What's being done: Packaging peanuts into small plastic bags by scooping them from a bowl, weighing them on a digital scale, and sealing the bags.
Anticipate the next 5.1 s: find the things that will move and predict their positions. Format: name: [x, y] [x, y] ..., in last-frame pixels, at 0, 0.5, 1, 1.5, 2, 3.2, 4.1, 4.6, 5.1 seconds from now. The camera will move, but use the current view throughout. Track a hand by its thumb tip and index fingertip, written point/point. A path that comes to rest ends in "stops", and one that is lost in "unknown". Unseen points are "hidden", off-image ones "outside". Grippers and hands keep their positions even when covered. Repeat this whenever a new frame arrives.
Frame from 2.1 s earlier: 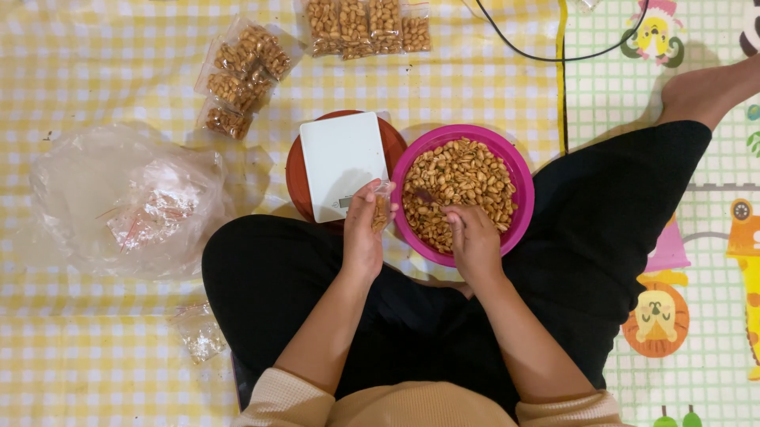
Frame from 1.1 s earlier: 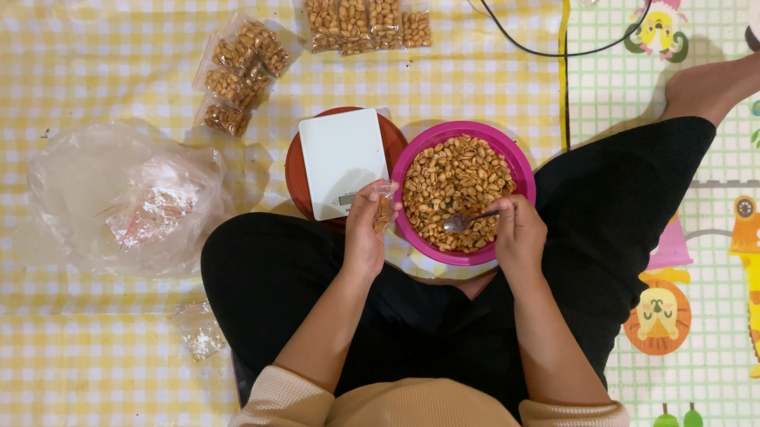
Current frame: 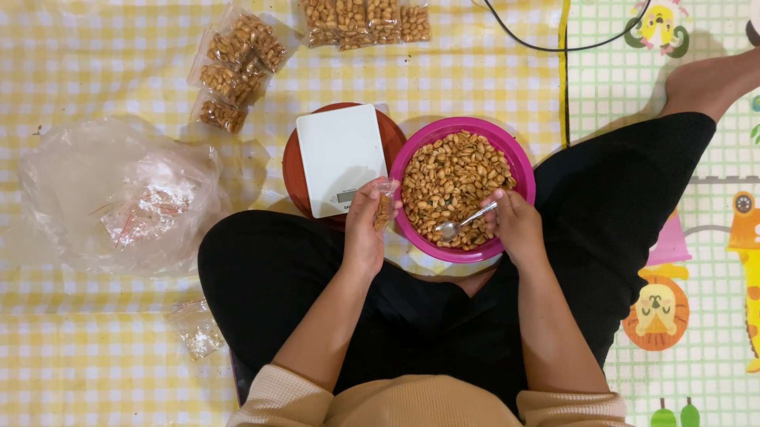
metal spoon: [467, 221] [478, 211] [473, 208] [466, 210] [464, 210] [450, 206] [452, 208] stops
right hand: [499, 191]/[484, 204] [516, 186]/[498, 199] [507, 189]/[490, 202] [504, 191]/[488, 201] [505, 188]/[489, 198] [487, 188]/[470, 196] stops

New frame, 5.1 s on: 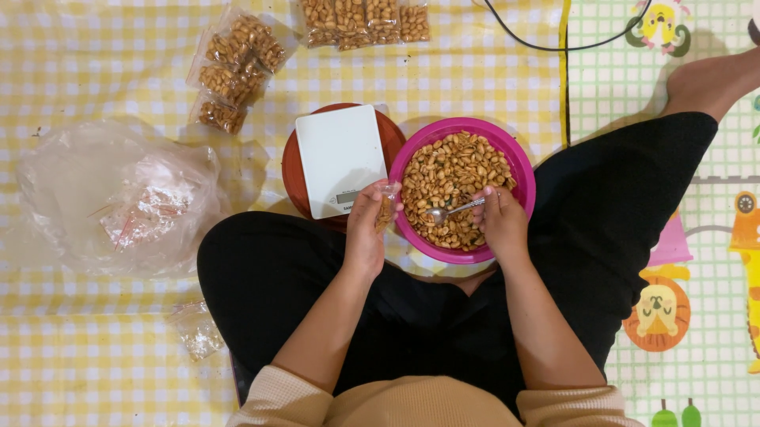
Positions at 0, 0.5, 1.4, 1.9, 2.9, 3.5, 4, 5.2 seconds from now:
metal spoon: [455, 210] [456, 208] [460, 225] [464, 232] [492, 219] [489, 218] stops
small zip bag of peanuts: [386, 208] [386, 208] [418, 235] [414, 239] [346, 188] hidden hidden [356, 173]
left hand: [378, 191]/[386, 183] [378, 192]/[387, 183] [414, 221]/[432, 212] [409, 220]/[429, 211] [344, 174]/[344, 172] [393, 262]/[371, 217] [396, 251]/[372, 209] [347, 160]/[348, 156]
right hand: [490, 187]/[475, 198] [496, 187]/[479, 195] [504, 224]/[485, 224] [516, 255]/[494, 238] [545, 217]/[521, 222] [542, 213]/[519, 218] [545, 212]/[521, 217] [537, 209]/[514, 215]

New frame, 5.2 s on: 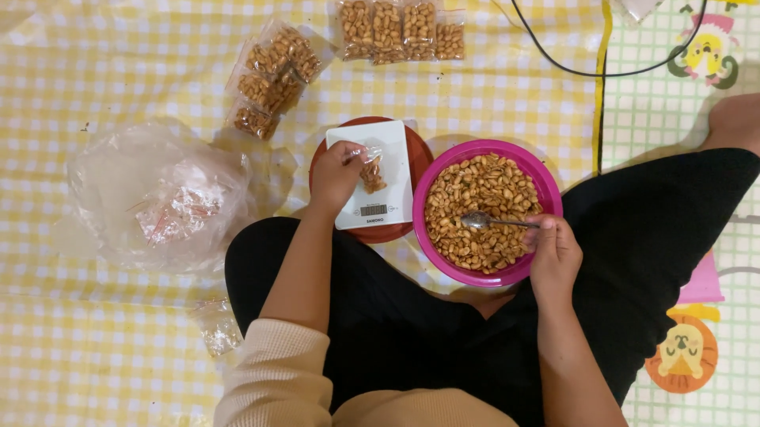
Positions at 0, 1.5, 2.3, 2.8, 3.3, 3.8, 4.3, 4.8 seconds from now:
metal spoon: [498, 222] [494, 221] [493, 220] [491, 221] [494, 223] [503, 226] [509, 233] [500, 221]
small zip bag of peanuts: [372, 171] [369, 168] [369, 168] [375, 166] [375, 170] [376, 175] [377, 181] [427, 254]
left hand: [364, 158]/[365, 154] [349, 152]/[350, 142] [353, 155]/[351, 147] [375, 156]/[360, 150] [367, 160]/[360, 155] [357, 159]/[355, 156] [355, 165]/[353, 165] [420, 242]/[416, 238]
right hand: [551, 218]/[527, 222] [547, 216]/[525, 219] [547, 216]/[524, 219] [544, 218]/[522, 221] [545, 218]/[524, 221] [554, 223]/[532, 226] [564, 231]/[556, 231] [436, 262]/[441, 245]

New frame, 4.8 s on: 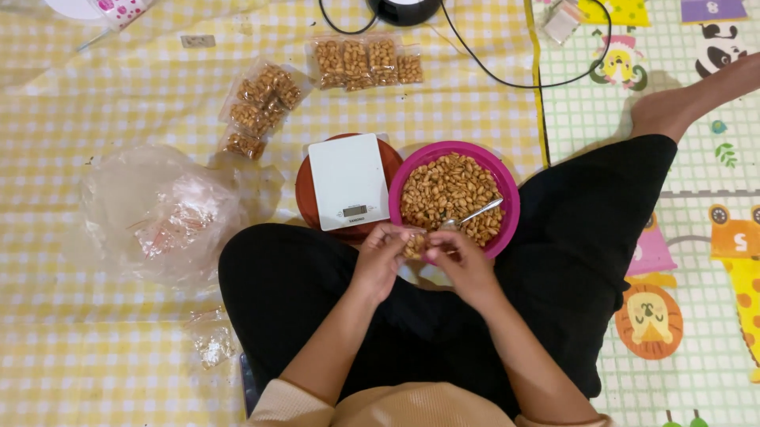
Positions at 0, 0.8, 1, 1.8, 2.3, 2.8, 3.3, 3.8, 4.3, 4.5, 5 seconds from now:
small zip bag of peanuts: [414, 244] [432, 233] [430, 238] [434, 242] [435, 241] [432, 240] [425, 243] [424, 244] [429, 247] stops
left hand: [408, 232]/[404, 230] [432, 250]/[426, 241] [429, 248]/[423, 239] [436, 256]/[430, 242] [442, 252]/[437, 242] [437, 251]/[433, 247] [438, 254]/[433, 246] [430, 244]/[431, 236] stops
right hand: [424, 253]/[427, 238] [427, 251]/[434, 248] [426, 252]/[433, 247] [442, 239]/[440, 235] [437, 236]/[437, 232] [436, 235]/[436, 233] [435, 245]/[435, 240] stops

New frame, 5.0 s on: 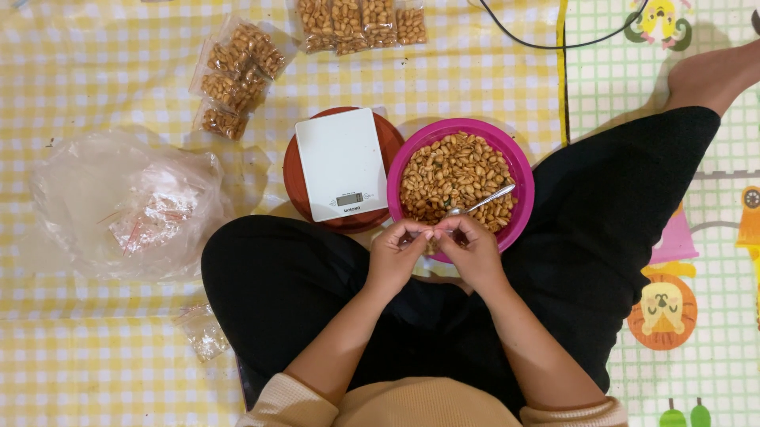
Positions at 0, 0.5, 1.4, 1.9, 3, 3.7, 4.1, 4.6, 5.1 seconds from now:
small zip bag of peanuts: [431, 242] [433, 242] [426, 234] [438, 223] [425, 235] [433, 236] [439, 235] [381, 209] [220, 135]
left hand: [431, 234]/[430, 228] [431, 234]/[430, 232] [411, 218]/[414, 212] [433, 238]/[424, 227] [435, 240]/[428, 224] [430, 233]/[430, 223] [425, 232]/[428, 224] [377, 202]/[373, 194] [205, 138]/[207, 139]
right hand: [434, 238]/[437, 232] [433, 234]/[435, 232] [434, 247]/[431, 231] [437, 237]/[438, 230] [437, 232]/[438, 225] [442, 232]/[441, 222] [447, 230]/[449, 216] [459, 230]/[456, 212] [470, 225]/[463, 214]

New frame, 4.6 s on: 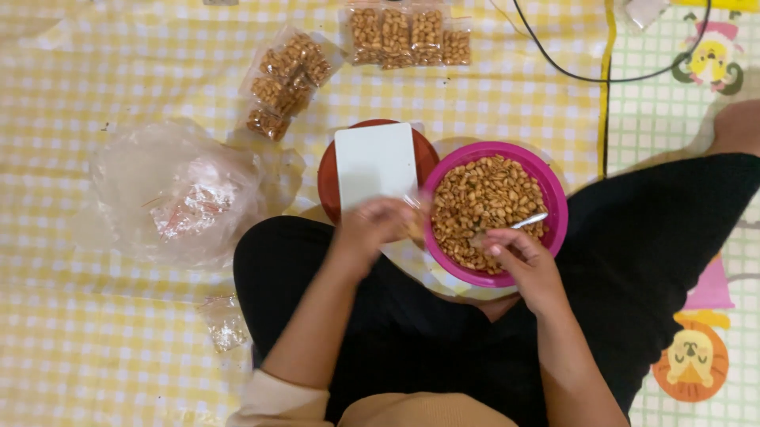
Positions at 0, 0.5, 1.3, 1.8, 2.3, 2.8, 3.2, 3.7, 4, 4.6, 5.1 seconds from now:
metal spoon: [514, 227] [514, 227] [514, 227] [514, 227] [506, 239] [511, 252] [509, 253] [520, 252] stops
small zip bag of peanuts: [412, 222] [259, 133] [267, 125] [273, 121] [258, 132] stops
bunch of empty clear zip bags: [194, 205] [194, 205] [194, 205] [194, 205] [194, 205] [189, 219] [191, 216] [98, 236] [147, 213] [422, 220] [441, 245]
left hand: [409, 214]/[406, 206] [245, 136]/[246, 137] [264, 127]/[238, 130] [268, 126]/[266, 120] [193, 183]/[190, 173] [222, 217]/[206, 219] [219, 223]/[205, 223] [122, 258]/[125, 271] [192, 225]/[176, 236] [405, 220]/[393, 219] [422, 239]/[416, 236]
right hand: [487, 249]/[485, 231] [498, 245]/[491, 234] [491, 244]/[485, 235] [497, 242]/[490, 232] [543, 235]/[539, 216] [540, 252]/[541, 253] [543, 258]/[543, 256] [557, 257]/[554, 250] [553, 255]/[550, 252] [545, 253]/[548, 243] [538, 250]/[539, 242]

